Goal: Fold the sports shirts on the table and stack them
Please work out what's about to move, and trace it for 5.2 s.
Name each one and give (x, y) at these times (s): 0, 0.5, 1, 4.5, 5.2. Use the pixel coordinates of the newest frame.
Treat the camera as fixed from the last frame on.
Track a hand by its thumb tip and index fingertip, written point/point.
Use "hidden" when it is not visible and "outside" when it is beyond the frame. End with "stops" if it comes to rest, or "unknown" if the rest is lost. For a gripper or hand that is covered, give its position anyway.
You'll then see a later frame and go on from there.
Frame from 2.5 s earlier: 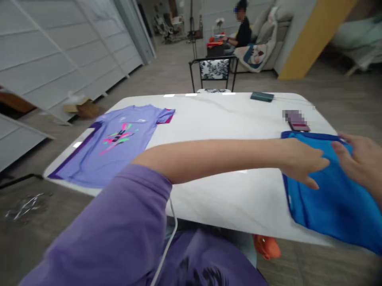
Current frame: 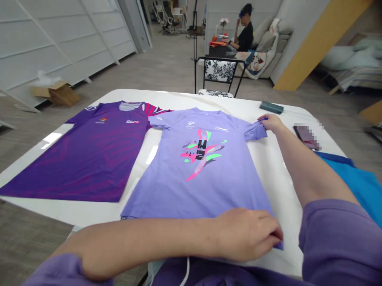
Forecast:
lavender sports shirt: (202, 163) (225, 176) (225, 176) (242, 176) (239, 185)
left hand: (283, 249)/(283, 246) (195, 205)/(198, 197) (185, 232)/(186, 224) unknown
right hand: (259, 122)/(258, 121) (264, 206)/(266, 176) (270, 255)/(277, 216) (202, 247)/(202, 244) (270, 171)/(264, 169)

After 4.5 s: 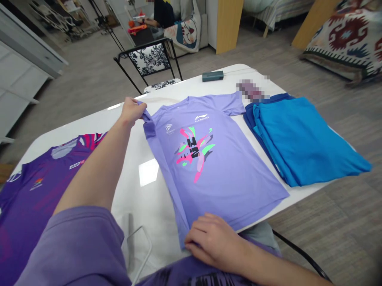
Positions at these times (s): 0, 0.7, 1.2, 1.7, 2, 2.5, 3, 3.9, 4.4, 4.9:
lavender sports shirt: (206, 159) (217, 162) (217, 159) (217, 158) (218, 159) (217, 157) (212, 153) (212, 167) (215, 160) (203, 171)
right hand: (185, 251)/(188, 245) (220, 143)/(218, 143) (201, 106)/(202, 104) (203, 102)/(203, 102) (206, 102)/(206, 99) (198, 116)/(200, 108) (216, 223)/(204, 199) (276, 194)/(277, 195) (273, 200)/(270, 198) (246, 231)/(240, 229)

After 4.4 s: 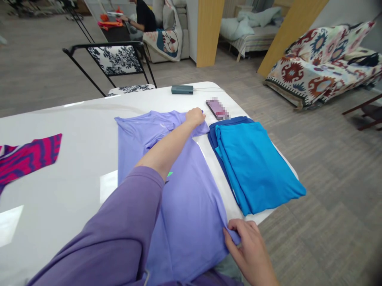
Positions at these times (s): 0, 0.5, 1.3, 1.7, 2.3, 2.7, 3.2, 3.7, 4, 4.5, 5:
lavender sports shirt: (176, 183) (153, 202) (151, 200) (159, 189) (141, 204) (141, 204) (142, 211) (141, 250) (117, 271) (159, 177) (142, 172)
left hand: (208, 115)/(202, 115) (126, 109)/(129, 121) (169, 262)/(175, 231) (170, 284)/(182, 250) (140, 156)/(137, 137) (131, 223)/(136, 200) outside outside outside (118, 153)/(108, 154) (92, 157)/(95, 144)
right hand: (225, 237)/(222, 234) outside (156, 112)/(158, 111) (154, 114)/(159, 115) (177, 263)/(165, 221) outside/(178, 246) (210, 276)/(191, 271) outside outside/(179, 284) (155, 143)/(169, 139) (143, 143)/(150, 134)

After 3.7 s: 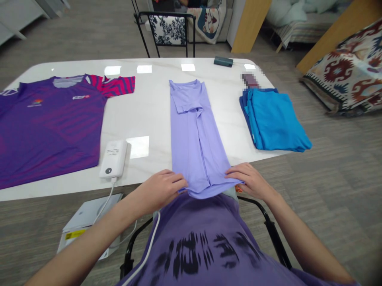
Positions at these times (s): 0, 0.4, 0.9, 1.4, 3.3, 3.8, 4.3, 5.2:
lavender sports shirt: (196, 135) (195, 117) (192, 120) (192, 100) (262, 110) stops
purple and pink jersey: (54, 127) (54, 127) (54, 127) (54, 127) (54, 127) (54, 127) (45, 136) (82, 120)
left hand: (184, 189)/(186, 190) (164, 126)/(165, 132) (175, 92)/(166, 94) (182, 72)/(178, 70) (127, 278)/(144, 252) (146, 112)/(154, 108) (98, 110)/(87, 107) (109, 132)/(111, 134)
right hand: (234, 180)/(225, 179) (234, 122)/(230, 127) (200, 93)/(208, 94) (209, 73)/(211, 72) (103, 236)/(91, 210) outside (47, 85)/(44, 88) (141, 83)/(144, 79)

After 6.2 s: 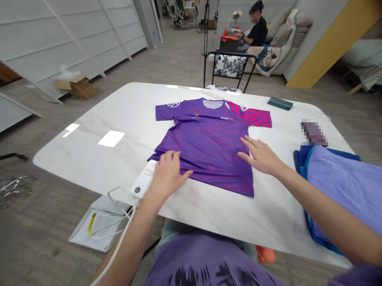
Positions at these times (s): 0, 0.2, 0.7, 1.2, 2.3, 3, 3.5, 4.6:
purple and pink jersey: (210, 143) (210, 143) (210, 143) (210, 143) (210, 143) (210, 143) (217, 154) (219, 155)
white power bank with cable: (144, 180) (146, 178) (132, 173) stops
left hand: (190, 171)/(181, 154) (154, 178)/(139, 168) (139, 173)/(128, 169) (178, 191)/(179, 178) (194, 105)/(186, 105) (196, 175)/(189, 159) (168, 160)/(163, 159) (189, 190)/(193, 188)
right hand: (239, 153)/(239, 137) (239, 179)/(238, 157) (230, 166)/(232, 149) (232, 192)/(236, 166) (254, 117)/(265, 115) (244, 197)/(254, 177) (210, 128)/(207, 127) (212, 92)/(212, 89)

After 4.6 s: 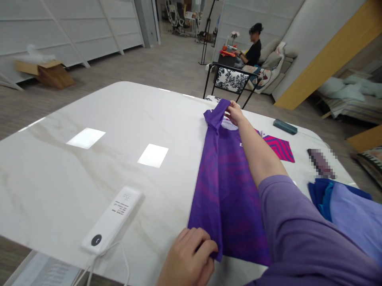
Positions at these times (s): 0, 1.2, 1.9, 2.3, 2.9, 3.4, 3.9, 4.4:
purple and pink jersey: (230, 183) (236, 187) (235, 191) (230, 191) (240, 190) (222, 185) (224, 186) (228, 188)
left hand: (208, 253)/(217, 254) (215, 242)/(221, 229) (212, 247)/(220, 233) (213, 248)/(221, 232) (214, 244)/(223, 233) (251, 229)/(249, 222) (312, 277)/(302, 261) (316, 282)/(312, 278)
right hand: (224, 107)/(224, 104) (229, 123)/(231, 123) (218, 117)/(221, 120) (208, 118)/(211, 117) unknown

